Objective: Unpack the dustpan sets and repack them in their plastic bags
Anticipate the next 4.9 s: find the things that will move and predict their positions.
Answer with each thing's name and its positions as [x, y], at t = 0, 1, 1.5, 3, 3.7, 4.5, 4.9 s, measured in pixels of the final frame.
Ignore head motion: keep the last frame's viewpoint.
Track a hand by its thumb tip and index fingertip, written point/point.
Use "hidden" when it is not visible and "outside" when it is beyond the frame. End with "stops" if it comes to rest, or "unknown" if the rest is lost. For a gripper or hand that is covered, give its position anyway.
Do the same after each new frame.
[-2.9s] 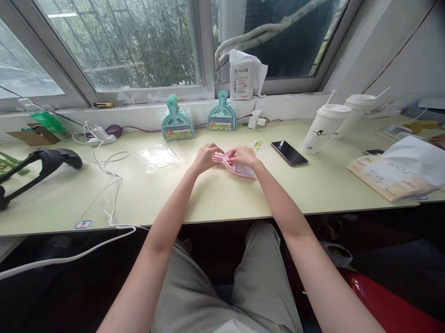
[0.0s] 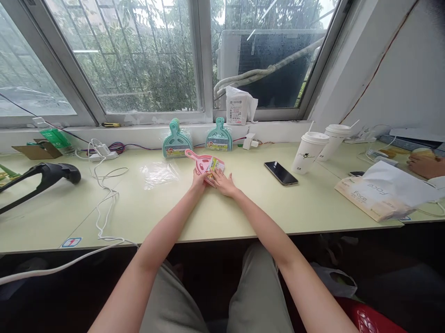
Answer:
pink dustpan: [205, 164] [216, 162] [213, 171] [215, 154] [214, 152] [216, 150] [218, 152]
small pink brush with white bristles: [208, 164] [218, 163] [215, 170] [217, 156] stops
clear plastic bag: [159, 173] [159, 173] [172, 173] [183, 148] [197, 148] [204, 150] [210, 156]
left hand: [210, 173]/[203, 165] [188, 162]/[183, 156] [190, 178]/[187, 173] [180, 151]/[159, 149] [207, 162]/[206, 151] [209, 162]/[214, 158] [217, 168]/[214, 155]
right hand: [208, 179]/[208, 171] [224, 168]/[229, 167] [224, 175]/[227, 170] [223, 164]/[226, 162] [221, 164]/[226, 161] [224, 162]/[228, 158] [224, 164]/[230, 154]

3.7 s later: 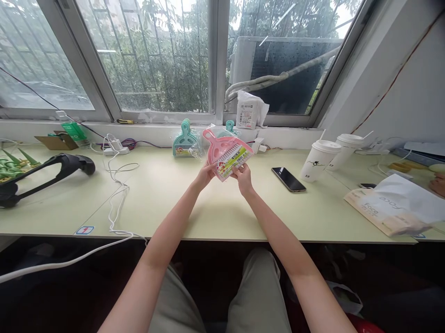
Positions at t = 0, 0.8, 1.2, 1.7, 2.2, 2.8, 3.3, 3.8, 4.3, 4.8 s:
pink dustpan: [225, 153] [227, 151] [228, 154] [219, 151] [219, 155] [223, 154] [231, 156] [227, 155] [234, 155] [230, 156]
small pink brush with white bristles: [227, 154] [228, 153] [229, 155] [220, 153] [220, 157] [225, 157] [232, 158] [229, 157] [236, 157] [232, 158]
clear plastic bag: [210, 148] [216, 150] [222, 156] [213, 155] [215, 158] [220, 157] [227, 161] [226, 160] [233, 160] [229, 161]
left hand: [218, 163]/[216, 152] [219, 162]/[224, 159] [227, 169]/[224, 156] [214, 164]/[213, 155] [214, 167]/[213, 158] [220, 168]/[217, 156] [229, 173]/[224, 157] [225, 172]/[220, 157] [225, 165]/[230, 163] [228, 170]/[226, 162]
right hand: [231, 165]/[235, 162] [234, 164]/[237, 160] [234, 165]/[240, 157] [233, 165]/[231, 163] [246, 164]/[243, 166] [233, 165]/[238, 162] [233, 166]/[243, 164] [235, 165]/[241, 161] stops

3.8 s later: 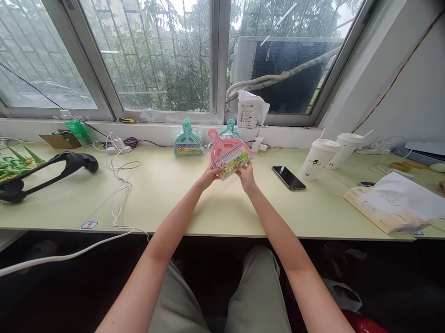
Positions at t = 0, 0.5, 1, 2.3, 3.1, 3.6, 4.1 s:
pink dustpan: [228, 153] [235, 153] [231, 154] [228, 157] [223, 164] [227, 163] [228, 167]
small pink brush with white bristles: [229, 155] [236, 155] [232, 156] [230, 159] [224, 165] [229, 165] [228, 167]
colorful paper label: [234, 165] [239, 163] [236, 165] [233, 166] [226, 171] [232, 171] [229, 175]
clear plastic bag: [227, 157] [233, 157] [230, 159] [228, 161] [222, 168] [227, 168] [228, 171]
left hand: [226, 170]/[221, 155] [226, 163]/[231, 161] [228, 168]/[227, 160] [223, 171]/[225, 161] [214, 173]/[220, 171] [220, 176]/[224, 178] [221, 172]/[218, 168]
right hand: [235, 163]/[242, 159] [240, 162]/[244, 158] [238, 164]/[243, 161] [237, 165]/[238, 163] [244, 164]/[240, 164] [246, 162]/[245, 164] [243, 172]/[244, 170]

